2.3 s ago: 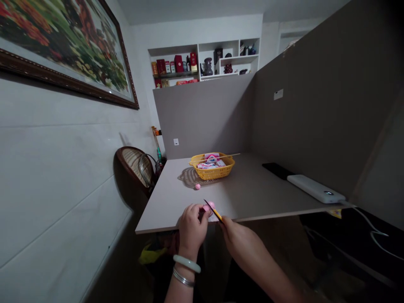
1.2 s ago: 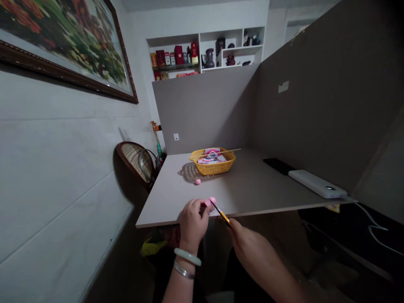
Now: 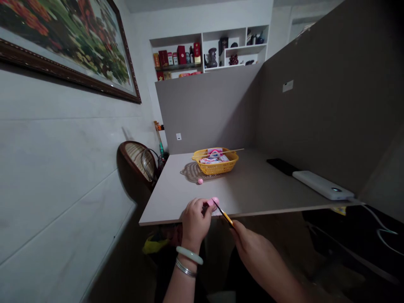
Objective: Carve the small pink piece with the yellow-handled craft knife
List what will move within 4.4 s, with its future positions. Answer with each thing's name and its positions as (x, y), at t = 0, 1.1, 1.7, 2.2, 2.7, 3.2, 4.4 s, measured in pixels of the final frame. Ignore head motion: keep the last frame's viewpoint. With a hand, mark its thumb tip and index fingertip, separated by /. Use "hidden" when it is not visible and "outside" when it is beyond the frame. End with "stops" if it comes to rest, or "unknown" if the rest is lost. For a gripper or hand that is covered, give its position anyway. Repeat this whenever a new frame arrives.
yellow-handled craft knife: (225, 215) (218, 208) (225, 215) (225, 215) (221, 211) (219, 208) (224, 215)

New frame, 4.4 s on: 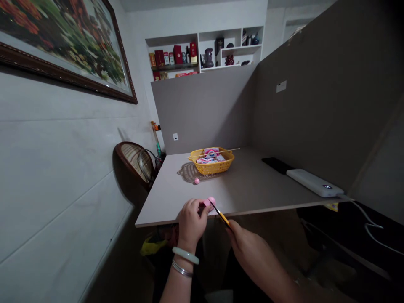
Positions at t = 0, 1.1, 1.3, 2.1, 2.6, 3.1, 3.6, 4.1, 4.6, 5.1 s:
yellow-handled craft knife: (221, 215) (227, 220) (225, 220) (224, 219) (224, 219) (219, 213) (218, 213) (224, 218) (223, 217) (219, 213)
right hand: (231, 229)/(227, 234) (239, 237)/(235, 244) (235, 233)/(231, 240) (231, 232)/(228, 237) (232, 232)/(230, 238) (229, 227)/(226, 232) (228, 225)/(225, 229) (230, 229)/(227, 234) (230, 228)/(229, 234) (228, 225)/(227, 229)

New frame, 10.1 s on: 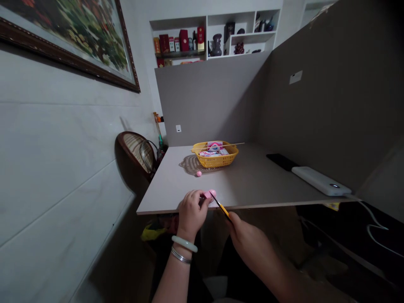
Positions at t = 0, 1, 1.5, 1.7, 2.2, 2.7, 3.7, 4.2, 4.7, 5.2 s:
yellow-handled craft knife: (222, 208) (223, 209) (220, 205) (217, 202) (222, 208) (224, 209) (218, 203) (216, 200) (218, 202) (219, 205)
right hand: (229, 222)/(228, 226) (229, 221)/(227, 227) (228, 219)/(225, 223) (225, 217)/(224, 221) (228, 221)/(225, 224) (231, 223)/(228, 228) (227, 218)/(224, 222) (224, 213)/(222, 218) (226, 217)/(224, 221) (227, 219)/(225, 224)

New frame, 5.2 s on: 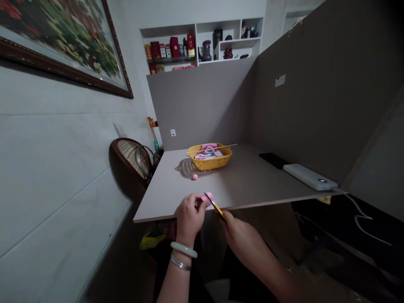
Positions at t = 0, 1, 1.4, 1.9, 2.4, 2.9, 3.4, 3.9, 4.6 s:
yellow-handled craft knife: (216, 207) (220, 213) (224, 219) (218, 210) (217, 209) (215, 204) (212, 203) (213, 204) (219, 209)
right hand: (224, 221)/(222, 226) (227, 226)/(226, 232) (233, 232)/(232, 240) (228, 224)/(227, 232) (226, 222)/(225, 227) (225, 219)/(223, 223) (222, 217)/(221, 222) (223, 218)/(221, 222) (228, 222)/(226, 228)

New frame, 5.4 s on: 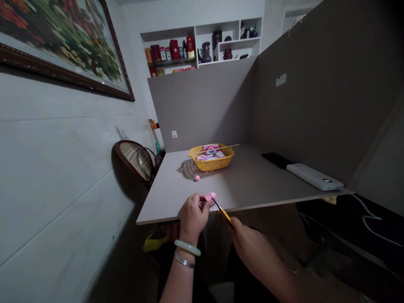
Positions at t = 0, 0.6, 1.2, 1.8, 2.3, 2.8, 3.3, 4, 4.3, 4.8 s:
yellow-handled craft knife: (223, 212) (218, 204) (223, 211) (219, 205) (215, 203) (216, 204) (223, 211) (215, 203) (221, 208) (217, 205)
right hand: (232, 225)/(229, 229) (227, 217)/(225, 221) (231, 224)/(229, 229) (228, 220)/(227, 224) (223, 215)/(224, 220) (226, 219)/(225, 223) (231, 224)/(229, 229) (224, 215)/(224, 221) (229, 222)/(228, 227) (225, 219)/(224, 224)

